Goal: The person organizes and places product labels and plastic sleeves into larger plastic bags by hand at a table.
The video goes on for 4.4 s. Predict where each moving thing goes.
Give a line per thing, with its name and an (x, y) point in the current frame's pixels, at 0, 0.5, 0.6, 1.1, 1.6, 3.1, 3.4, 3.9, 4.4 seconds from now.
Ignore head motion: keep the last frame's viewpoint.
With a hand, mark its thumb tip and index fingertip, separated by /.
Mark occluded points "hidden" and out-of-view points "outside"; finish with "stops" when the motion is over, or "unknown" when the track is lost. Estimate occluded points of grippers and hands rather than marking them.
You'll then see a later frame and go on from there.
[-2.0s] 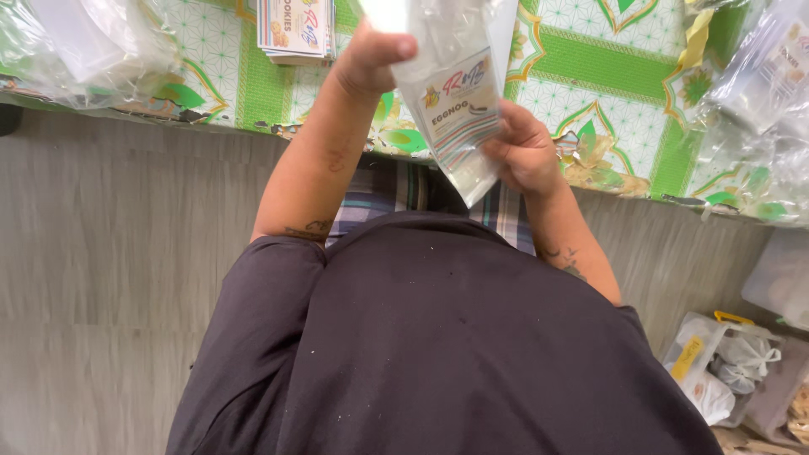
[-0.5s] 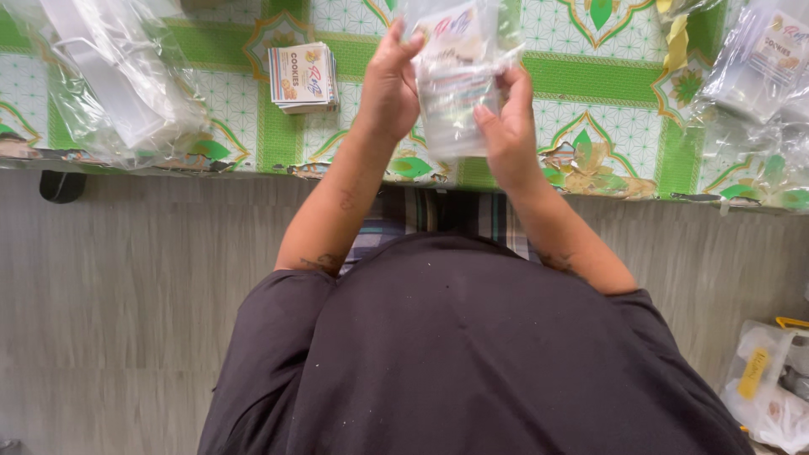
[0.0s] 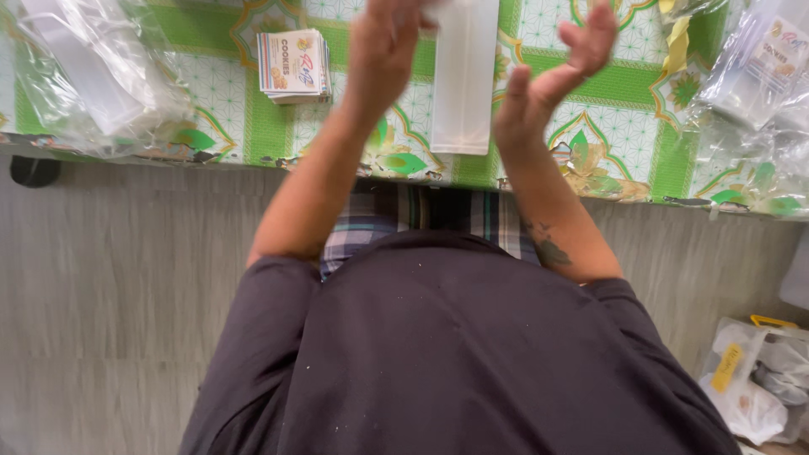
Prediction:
clear plastic bag with eggnog label: (439, 20) (410, 15) stops
stack of cookie labels: (293, 64) (293, 64) (293, 64) (293, 64) (305, 34) (310, 53) stops
stack of clear plastic sleeves: (464, 73) (464, 73) (464, 73) (458, 53) (465, 65) (465, 76) (465, 74) (467, 71) (470, 67)
clear plastic sleeve: hidden hidden hidden hidden hidden (465, 71) (464, 69) (471, 74) (387, 50)
right hand: (521, 61)/(566, 21) (526, 123)/(542, 93) (528, 111)/(546, 78) (503, 87)/(516, 56) (538, 117)/(562, 85) (478, 131)/(495, 90) (483, 128)/(496, 89) (491, 113)/(500, 70) (414, 174)/(408, 118)

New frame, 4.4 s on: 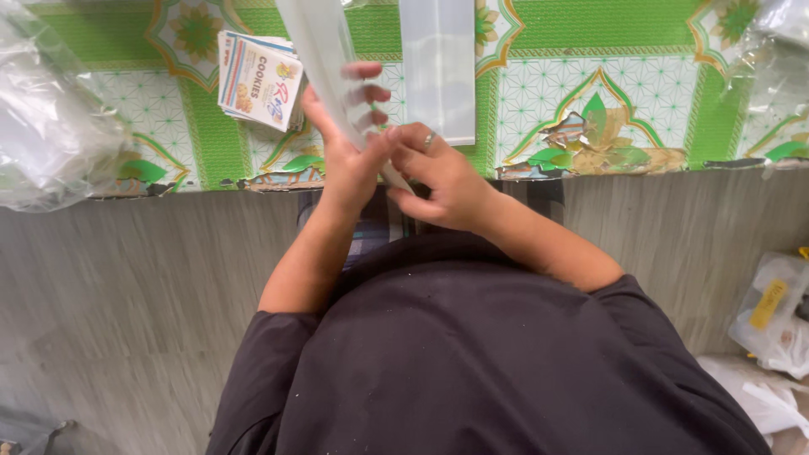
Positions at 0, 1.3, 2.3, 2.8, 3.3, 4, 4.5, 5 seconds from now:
stack of clear plastic sleeves: (439, 66) (439, 60) (440, 70) (431, 80) stops
clear plastic sleeve: (334, 76) (431, 63) (433, 78) stops
cookie sticker label: hidden hidden hidden (271, 74) (275, 79) (276, 77) (386, 137) (420, 138)
left hand: (397, 122)/(326, 65) (396, 52)/(380, 28) (406, 95)/(386, 60) (288, 91)/(271, 77) (286, 94)/(274, 99) (285, 105)/(265, 103) (420, 171)/(411, 144) (431, 133)/(422, 103)
right hand: (396, 192)/(377, 138) (470, 106)/(484, 55) (483, 112)/(510, 54) (500, 115)/(542, 57) (466, 142)/(470, 97) (446, 175)/(445, 128) (433, 125)/(432, 110) (471, 127)/(477, 115)

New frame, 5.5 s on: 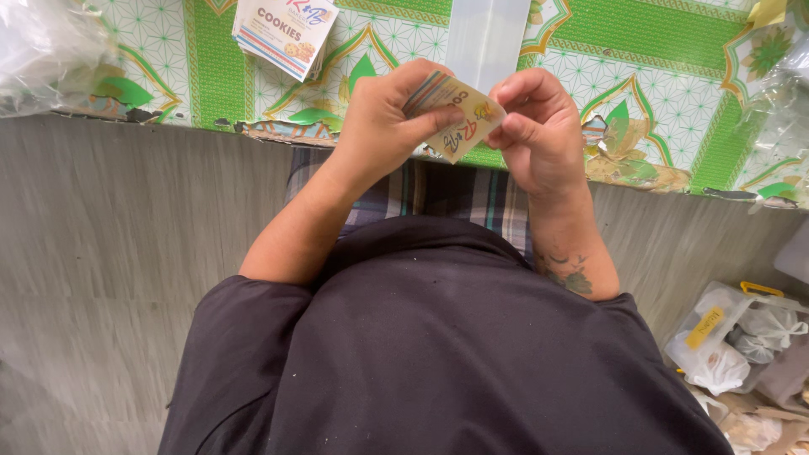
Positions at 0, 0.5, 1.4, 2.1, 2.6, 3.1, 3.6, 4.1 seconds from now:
clear plastic sleeve: (487, 40) (487, 40) (487, 40) (487, 40) (487, 40) (487, 40) (487, 40) (472, 74)
cookie sticker label: (455, 114) (450, 118) (452, 112) (470, 126) (478, 55) (490, 30) (474, 35) (489, 30)
yellow backing paper: hidden hidden hidden (494, 130) (684, 13) stops
left hand: (461, 112)/(452, 86) (459, 115)/(451, 93) (455, 111)/(458, 51) (469, 148)/(478, 150) (457, 17)/(447, 9) (455, 40)/(431, 7) (441, 37)/(453, 11) (389, 60)/outside
right hand: (510, 122)/(510, 99) (490, 115)/(491, 107) (499, 115)/(496, 103) (516, 119)/(511, 118) (527, 96)/(550, 57) (501, 43)/(519, 54) (495, 49)/(518, 15) (467, 132)/(479, 84)

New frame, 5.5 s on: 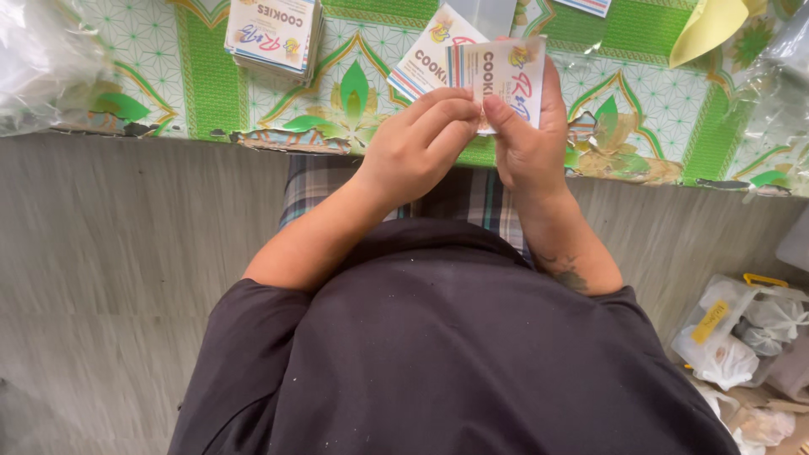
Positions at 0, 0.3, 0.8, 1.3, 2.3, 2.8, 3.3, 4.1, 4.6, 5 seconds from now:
cookie sticker label: (501, 81) (490, 89) (494, 85) (443, 109) (467, 127) (465, 133) (464, 149) (453, 131) (456, 136) (447, 128)
cookie sticker label: (432, 56) (430, 48) (295, 3) (275, 9) stops
left hand: (469, 131)/(470, 123) (459, 127)/(454, 125) (314, 44)/(326, 41) (427, 106)/(418, 53) (460, 122)/(468, 96) (463, 118)/(475, 103) (469, 125)/(478, 108) (454, 109)/(464, 83) (460, 119)/(467, 93) (441, 103)/(454, 76)
right hand: (490, 104)/(511, 53) (498, 96)/(514, 60) (539, 70)/(532, 65) (492, 94)/(494, 88) (482, 124)/(477, 121) (486, 134)/(484, 127) (495, 140)/(485, 133) (480, 133)/(481, 129) (482, 135)/(475, 128) (491, 129)/(487, 124)

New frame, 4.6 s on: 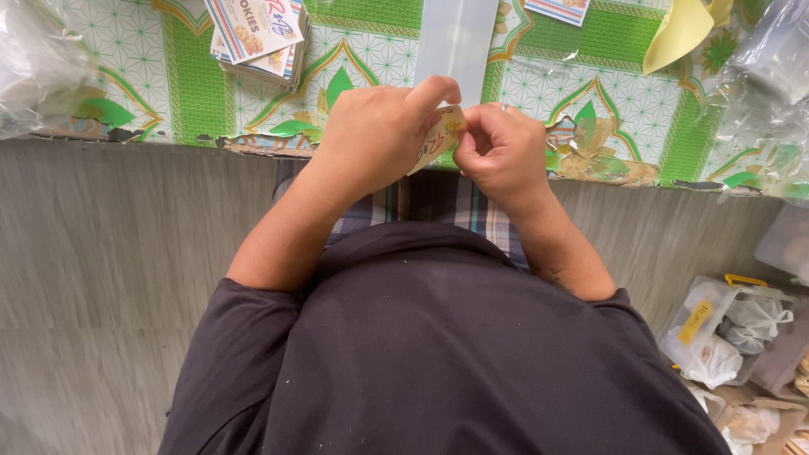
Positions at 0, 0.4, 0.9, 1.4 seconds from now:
cookie sticker label: (440, 135) (431, 127) (447, 71) (387, 63)
left hand: (443, 118)/(449, 91) (423, 102)/(435, 75) (463, 117)/(446, 111) (372, 54)/(375, 75)
right hand: (465, 133)/(459, 126) (474, 127)/(470, 122) (481, 109)/(477, 113) outside/(616, 3)

